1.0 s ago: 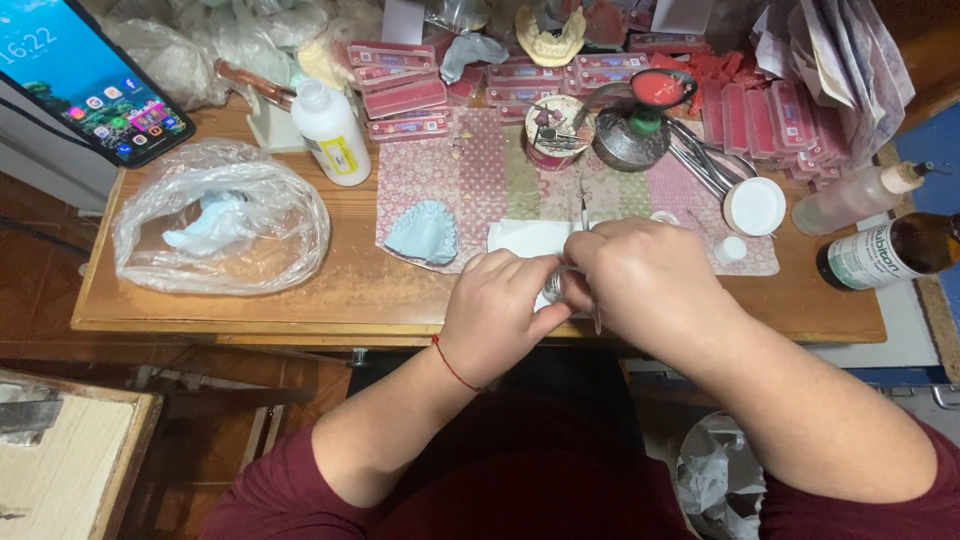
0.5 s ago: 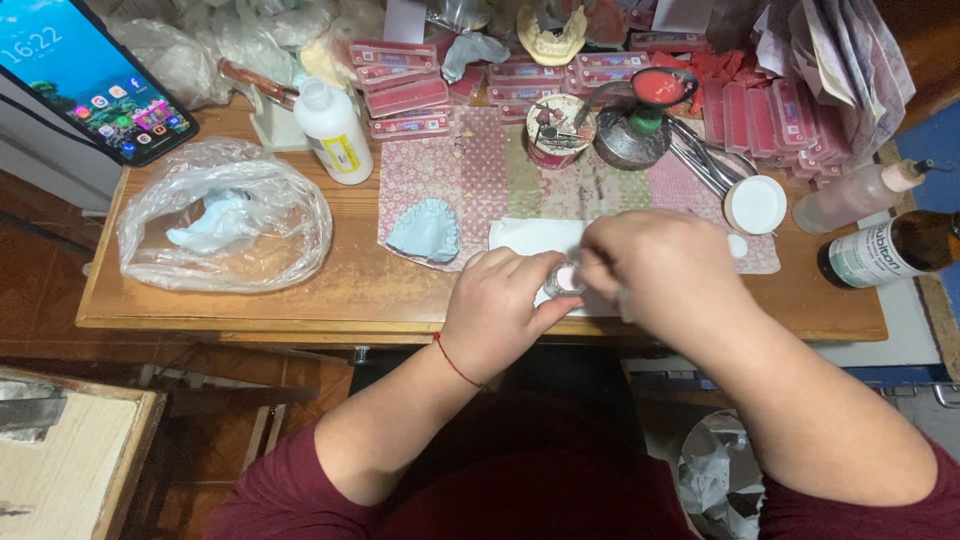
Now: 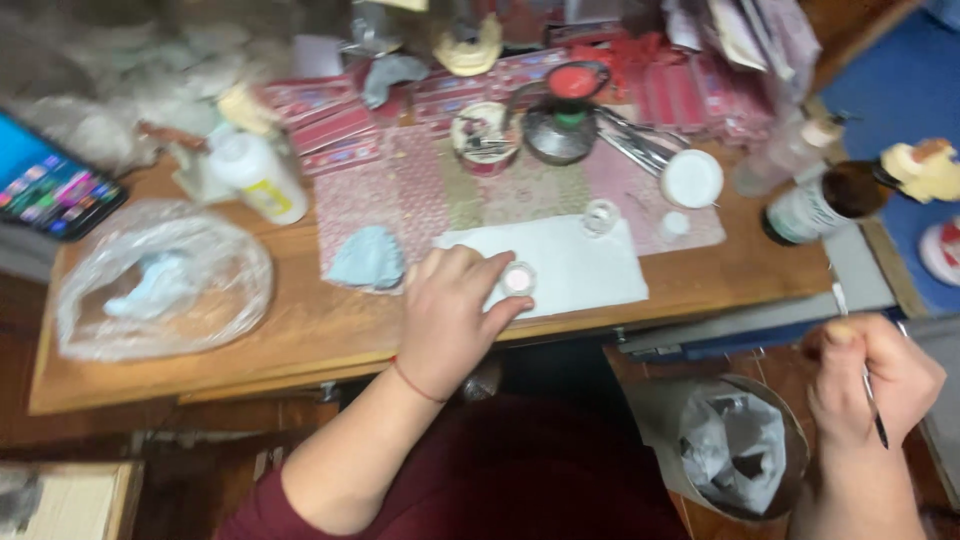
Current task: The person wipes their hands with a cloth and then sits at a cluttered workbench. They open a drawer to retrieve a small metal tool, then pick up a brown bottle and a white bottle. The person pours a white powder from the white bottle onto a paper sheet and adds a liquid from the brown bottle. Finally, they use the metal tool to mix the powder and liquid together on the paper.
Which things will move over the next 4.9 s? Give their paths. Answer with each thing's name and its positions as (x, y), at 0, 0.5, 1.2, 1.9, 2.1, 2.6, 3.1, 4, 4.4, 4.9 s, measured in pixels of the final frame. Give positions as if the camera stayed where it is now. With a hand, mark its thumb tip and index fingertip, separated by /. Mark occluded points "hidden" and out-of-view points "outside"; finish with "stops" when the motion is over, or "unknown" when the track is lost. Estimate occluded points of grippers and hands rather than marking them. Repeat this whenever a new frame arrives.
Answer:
thin metal spatula: (861, 364) (726, 293) (593, 267) stops
glass dropper with cream cap: (895, 165) (895, 165) (895, 165) (883, 171) (894, 167) outside (592, 228) (584, 235) stops
left hand: (530, 305)/(512, 258) (539, 307)/(513, 251) (515, 310)/(492, 257) (519, 308)/(500, 257) (519, 306)/(500, 257) (526, 297)/(503, 257) (519, 291)/(506, 248) (515, 289)/(504, 240) (515, 291)/(503, 243) (517, 295)/(502, 250)
right hand: (831, 322)/(814, 340) (733, 314)/(710, 299) (929, 170)/outside (900, 161)/(909, 156) (923, 154)/(936, 148) outside (648, 206)/(638, 200) (632, 217)/(626, 207) stops

